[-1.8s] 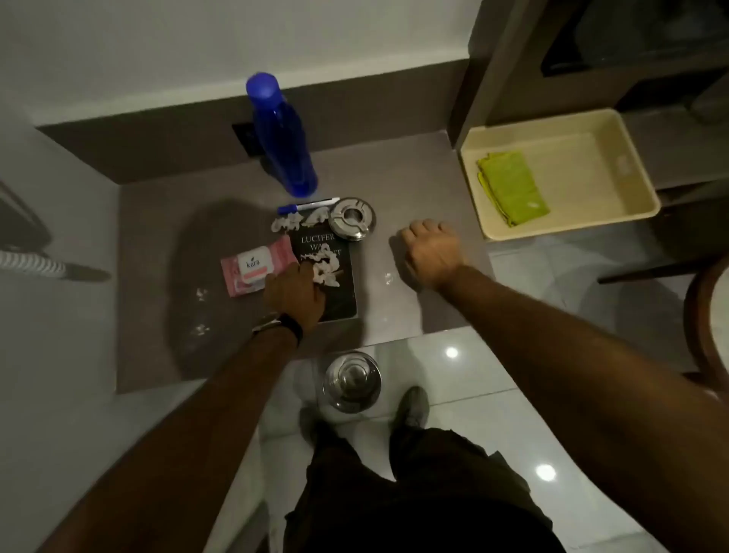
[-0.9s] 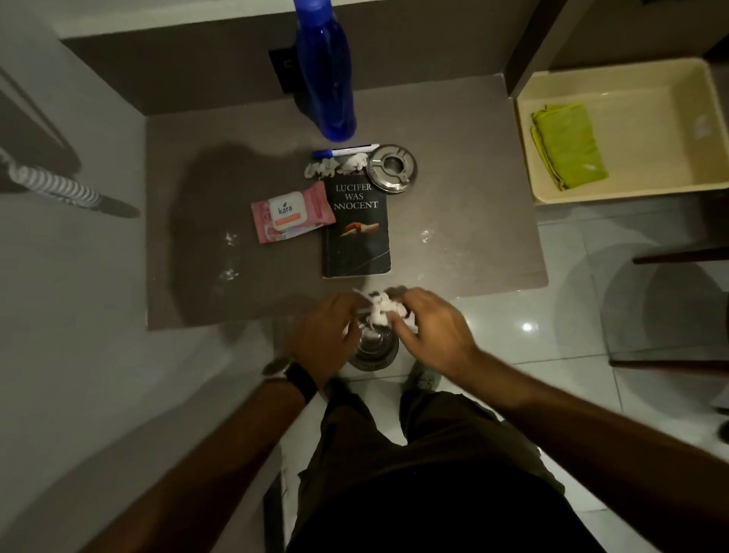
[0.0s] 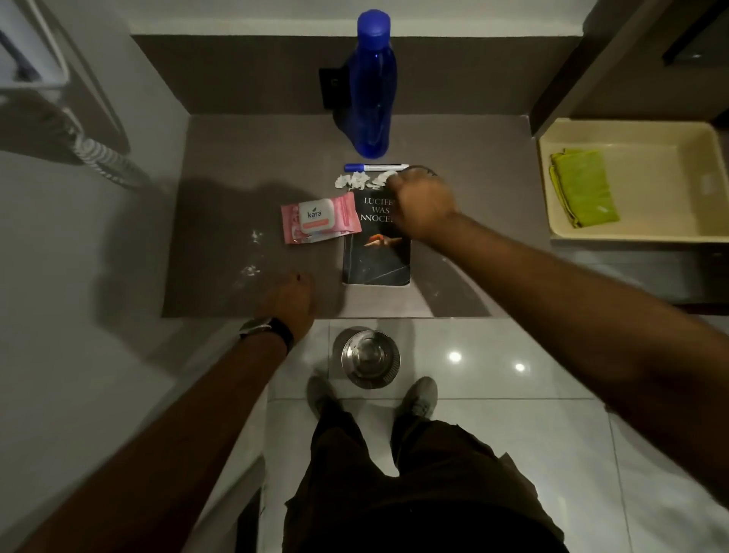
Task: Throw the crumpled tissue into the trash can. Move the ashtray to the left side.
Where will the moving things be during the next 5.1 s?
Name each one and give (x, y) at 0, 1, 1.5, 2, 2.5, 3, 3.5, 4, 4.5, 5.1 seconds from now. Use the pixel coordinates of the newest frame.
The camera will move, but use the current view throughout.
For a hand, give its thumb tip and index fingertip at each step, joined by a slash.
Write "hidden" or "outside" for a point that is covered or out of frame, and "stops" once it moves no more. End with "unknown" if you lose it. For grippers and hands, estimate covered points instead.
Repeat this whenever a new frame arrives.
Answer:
small crumpled white tissue: (383, 179) (379, 292) hidden hidden hidden hidden hidden hidden hidden hidden
small crumpled white tissue: (353, 180) (353, 180) (353, 180) (343, 180) (359, 166) (365, 342) hidden hidden hidden hidden
round steel ashtray: (420, 173) (420, 173) (420, 173) (420, 173) (420, 173) (420, 173) (420, 173) (420, 173) (414, 187) (414, 187)
left hand: (310, 298)/(307, 279) (298, 298)/(301, 301) (297, 309)/(298, 301) (305, 301)/(304, 300) (298, 303)/(304, 302) (295, 306)/(305, 300) (303, 300)/(306, 295) (299, 302)/(306, 294) (301, 303)/(307, 296) (298, 307)/(305, 301)
right hand: (395, 207)/(392, 183) (390, 295)/(391, 289) (355, 353)/(349, 339) (353, 194)/(344, 169) (365, 178)/(362, 168) (373, 350)/(366, 334) (349, 300)/(337, 288) (426, 187)/(439, 166) (404, 202)/(427, 185) (407, 207)/(423, 190)

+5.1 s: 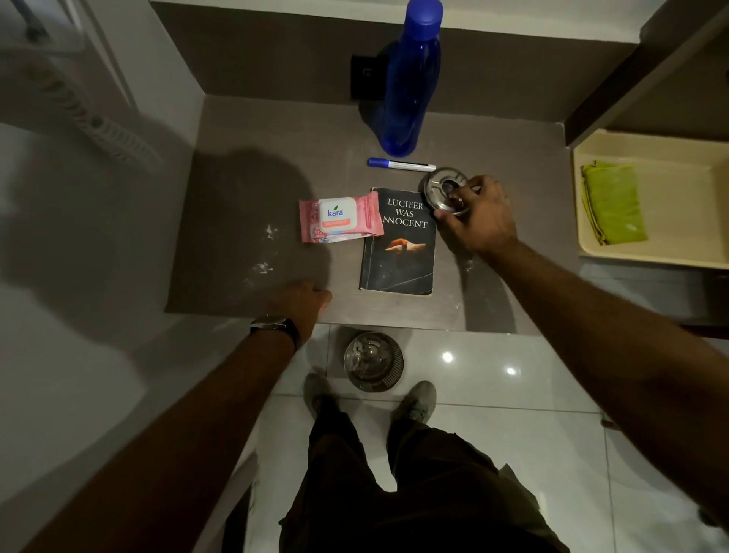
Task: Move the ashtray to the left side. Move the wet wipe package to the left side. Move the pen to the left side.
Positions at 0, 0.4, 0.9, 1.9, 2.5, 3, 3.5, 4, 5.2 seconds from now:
round steel ashtray: (445, 192) (447, 191) (454, 185) (242, 137) (221, 119) stops
pink wet wipe package: (341, 217) (341, 217) (341, 217) (341, 217) (341, 217) (329, 220) (201, 199) (208, 190) (208, 190)
white pen with blue cap: (401, 165) (401, 165) (401, 165) (401, 165) (401, 165) (401, 165) (401, 165) (401, 165) (282, 123)
left hand: (312, 310)/(319, 304) (313, 308)/(319, 303) (313, 308)/(321, 301) (305, 304)/(313, 306) (309, 302)/(312, 306) (292, 324)/(307, 317) (302, 310)/(309, 312) (310, 307)/(318, 305) (308, 301)/(313, 302)
right hand: (436, 213)/(453, 195) (440, 216)/(455, 196) (447, 209)/(462, 189) (257, 158)/(251, 131) (257, 184)/(275, 149) (331, 242)/(331, 193) (197, 175)/(181, 163) (268, 193)/(248, 162) (285, 140)/(295, 143)

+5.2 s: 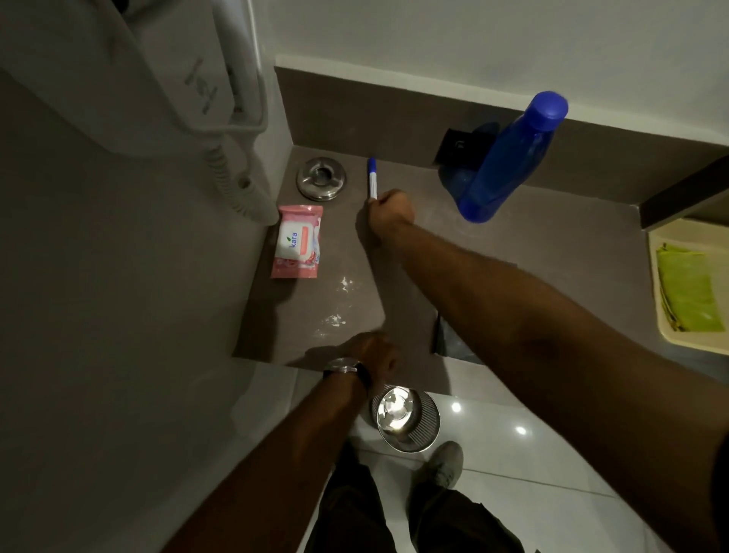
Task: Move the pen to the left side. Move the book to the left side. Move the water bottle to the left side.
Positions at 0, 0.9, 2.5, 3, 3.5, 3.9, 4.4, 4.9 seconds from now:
white pen with blue cap: (372, 182) (349, 188) stops
black paperback book: (462, 331) (462, 331) (294, 233) stops
blue water bottle: (510, 160) (510, 160) (510, 160) (510, 160) (510, 161) (451, 152) (378, 124) (378, 124)
right hand: (372, 198)/(379, 201) (491, 322)/(515, 320) (311, 252)/(318, 241) (383, 248)/(384, 236) (478, 178)/(524, 163) (422, 175)/(460, 150) (359, 152)/(392, 126) (471, 219)/(501, 199)

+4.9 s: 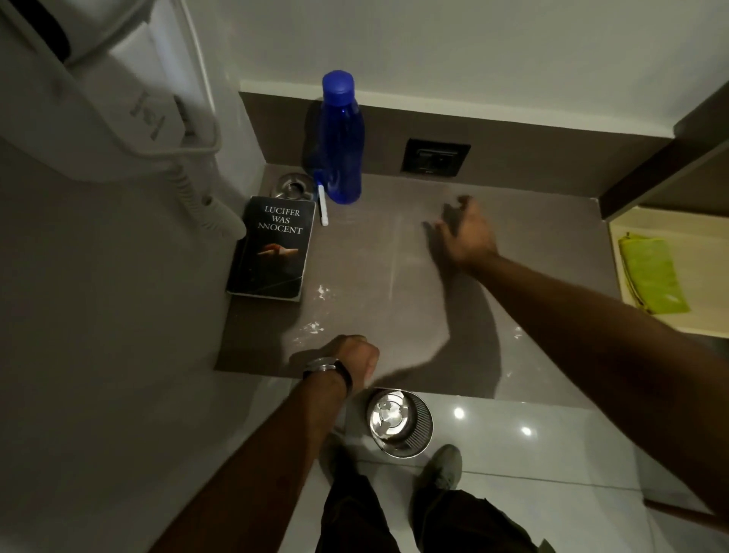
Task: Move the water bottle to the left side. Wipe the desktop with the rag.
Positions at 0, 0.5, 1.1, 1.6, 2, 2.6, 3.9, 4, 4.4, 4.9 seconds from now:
yellow-green rag: (654, 274) (654, 274) (664, 262) (693, 228) (564, 277) (542, 290) (596, 345) (585, 349) (550, 283) (401, 283)
left hand: (355, 374)/(365, 375) (423, 331)/(416, 319) (427, 343)/(420, 319) (426, 343)/(419, 319) (427, 342)/(419, 319) (426, 342)/(416, 319) (433, 339)/(411, 320) (433, 339)/(411, 319) (434, 338)/(418, 330) (329, 370)/(336, 377)
right hand: (437, 221)/(464, 200) (638, 283)/(668, 292) (650, 281)/(665, 287) (726, 220)/(718, 222) (547, 324)/(543, 320) (504, 303)/(528, 277) (556, 351)/(588, 341) (542, 352)/(578, 348) (516, 293)/(540, 271) (377, 297)/(383, 263)

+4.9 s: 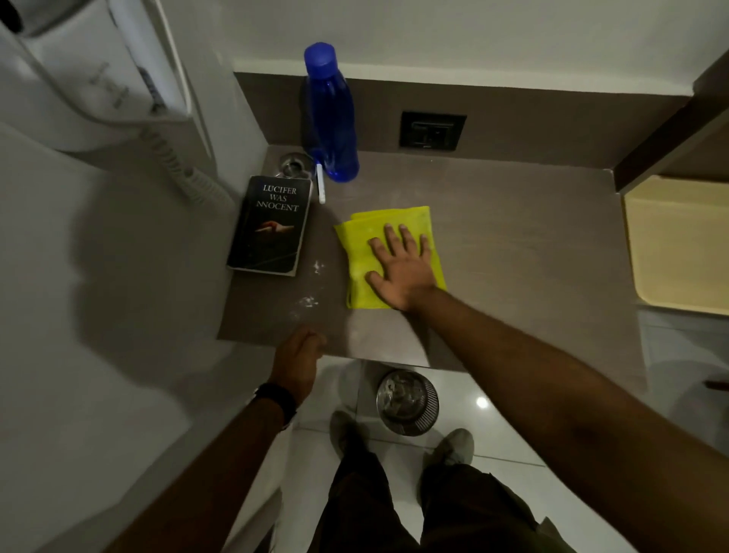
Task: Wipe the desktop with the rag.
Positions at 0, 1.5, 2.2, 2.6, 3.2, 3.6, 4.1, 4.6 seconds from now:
yellow-green rag: (390, 257) (462, 264) (306, 330) (403, 346) (504, 334) (401, 287) (463, 193) (403, 246)
left hand: (318, 340)/(323, 346) (252, 330)/(259, 335) (243, 329)/(249, 335) (286, 317)/(289, 328) (338, 305)/(328, 312) (343, 288)/(336, 293) stops
right hand: (368, 271)/(376, 239) (431, 271)/(450, 243) (304, 384)/(278, 351) (413, 388)/(380, 365) (475, 332)/(506, 312) (394, 320)/(373, 290) (436, 193)/(458, 173) (409, 278)/(382, 249)

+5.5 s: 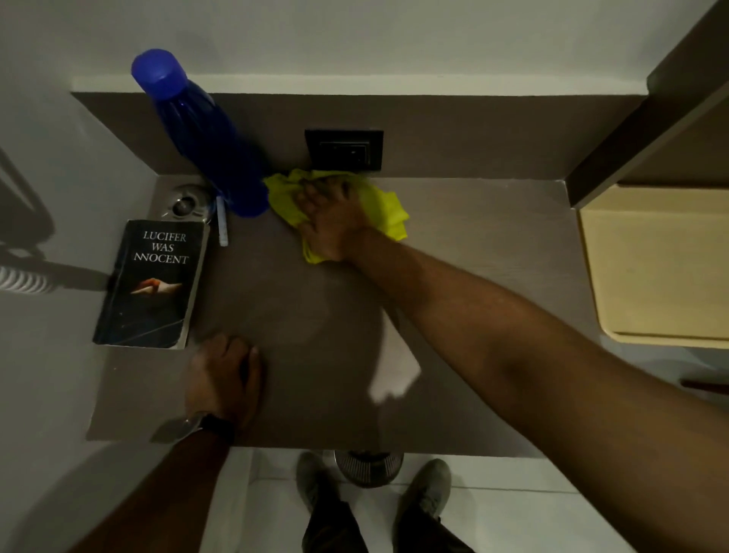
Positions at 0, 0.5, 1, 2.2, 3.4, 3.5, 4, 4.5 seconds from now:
yellow-green rag: (337, 212) (505, 215) (496, 214) (449, 332) (439, 385) (440, 391) (434, 365) (416, 317)
right hand: (300, 223)/(298, 192) (473, 218)/(489, 189) (460, 213)/(483, 190) (405, 345)/(435, 304) (479, 447)/(441, 423) (479, 453)/(439, 435) (445, 311)/(426, 304) (431, 267)/(429, 257)

